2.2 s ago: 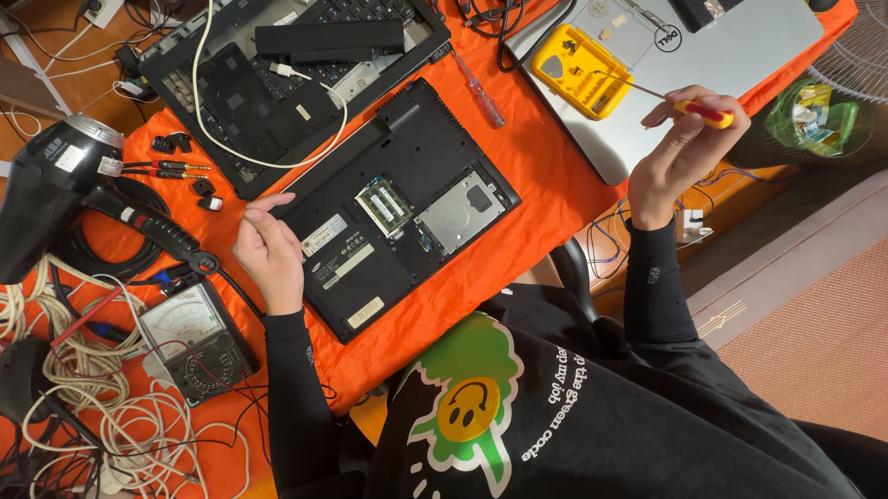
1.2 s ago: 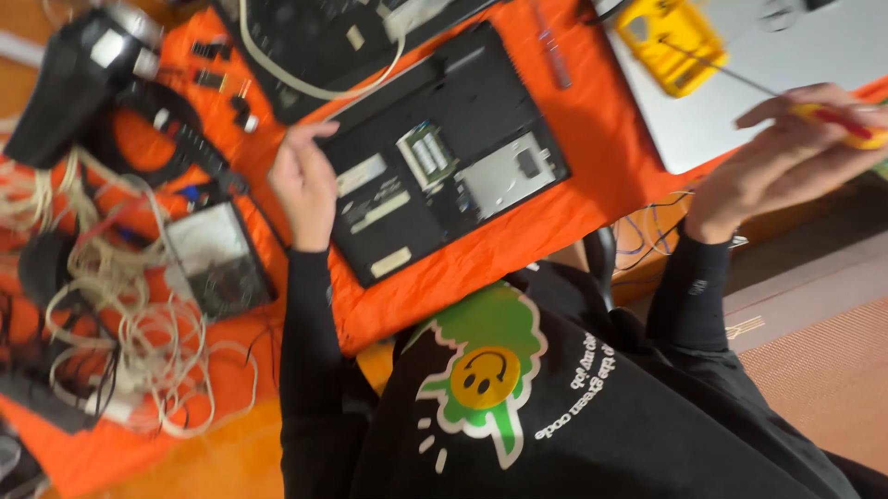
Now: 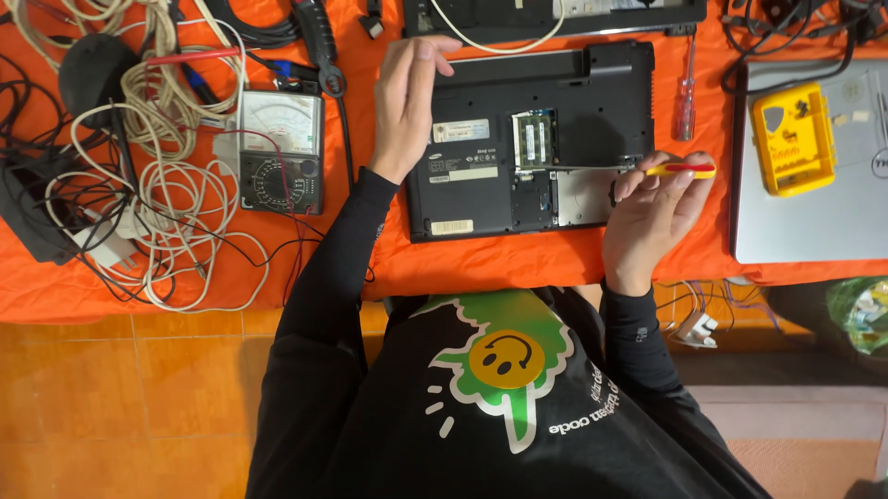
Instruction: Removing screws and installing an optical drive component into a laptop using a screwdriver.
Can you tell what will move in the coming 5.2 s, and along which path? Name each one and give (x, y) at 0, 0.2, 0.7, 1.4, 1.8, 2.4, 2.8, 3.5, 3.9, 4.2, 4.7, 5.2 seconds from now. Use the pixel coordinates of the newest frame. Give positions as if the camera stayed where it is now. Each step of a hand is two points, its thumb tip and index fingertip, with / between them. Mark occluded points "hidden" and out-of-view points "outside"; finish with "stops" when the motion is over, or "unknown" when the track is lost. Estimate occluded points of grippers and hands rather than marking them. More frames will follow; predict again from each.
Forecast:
red and yellow screwdriver: (649, 171) (646, 169) (645, 167) (647, 168) (646, 169) (648, 169) (647, 169) (649, 179) (625, 228) (590, 247) (581, 253) (583, 249)
right hand: (690, 177)/(681, 164) (685, 174)/(677, 159) (683, 168)/(673, 159) (687, 172)/(679, 155) (684, 172)/(678, 156) (686, 172)/(675, 160) (685, 172)/(675, 160) (685, 187)/(677, 176) (644, 224)/(653, 227) (600, 257)/(604, 261) (584, 268)/(588, 273) (589, 266)/(594, 269)

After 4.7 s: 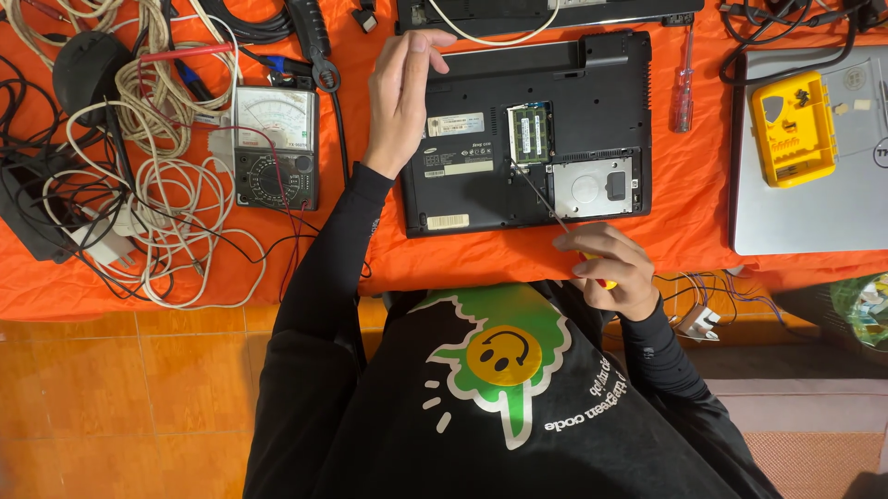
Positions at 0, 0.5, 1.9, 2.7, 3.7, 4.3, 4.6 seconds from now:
red and yellow screwdriver: (577, 243) (579, 239) (460, 239) (463, 233) (465, 234) (530, 268) (636, 230)
right hand: (580, 258)/(584, 262) (586, 255)/(590, 258) (452, 278)/(407, 290) (453, 274)/(412, 280) (456, 273)/(411, 284) (499, 298)/(500, 295) (625, 255)/(646, 243)

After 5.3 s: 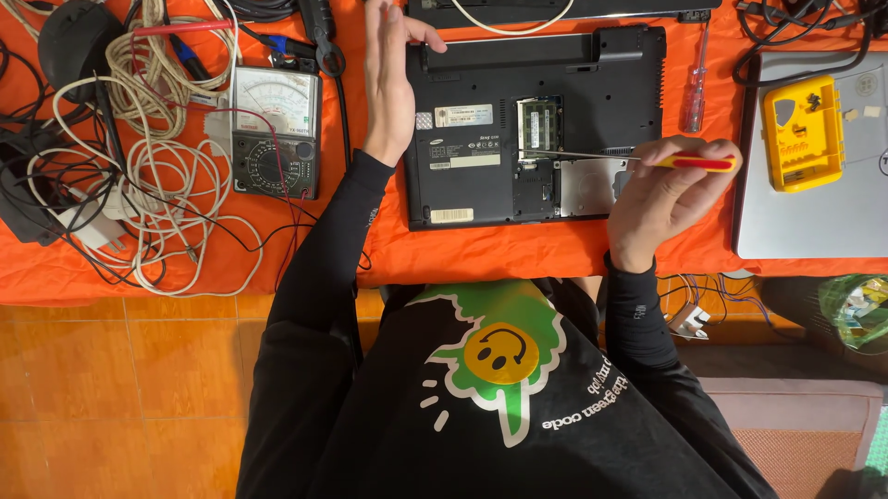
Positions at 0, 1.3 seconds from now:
right hand: (704, 167)/(696, 158) (686, 175)/(683, 166)

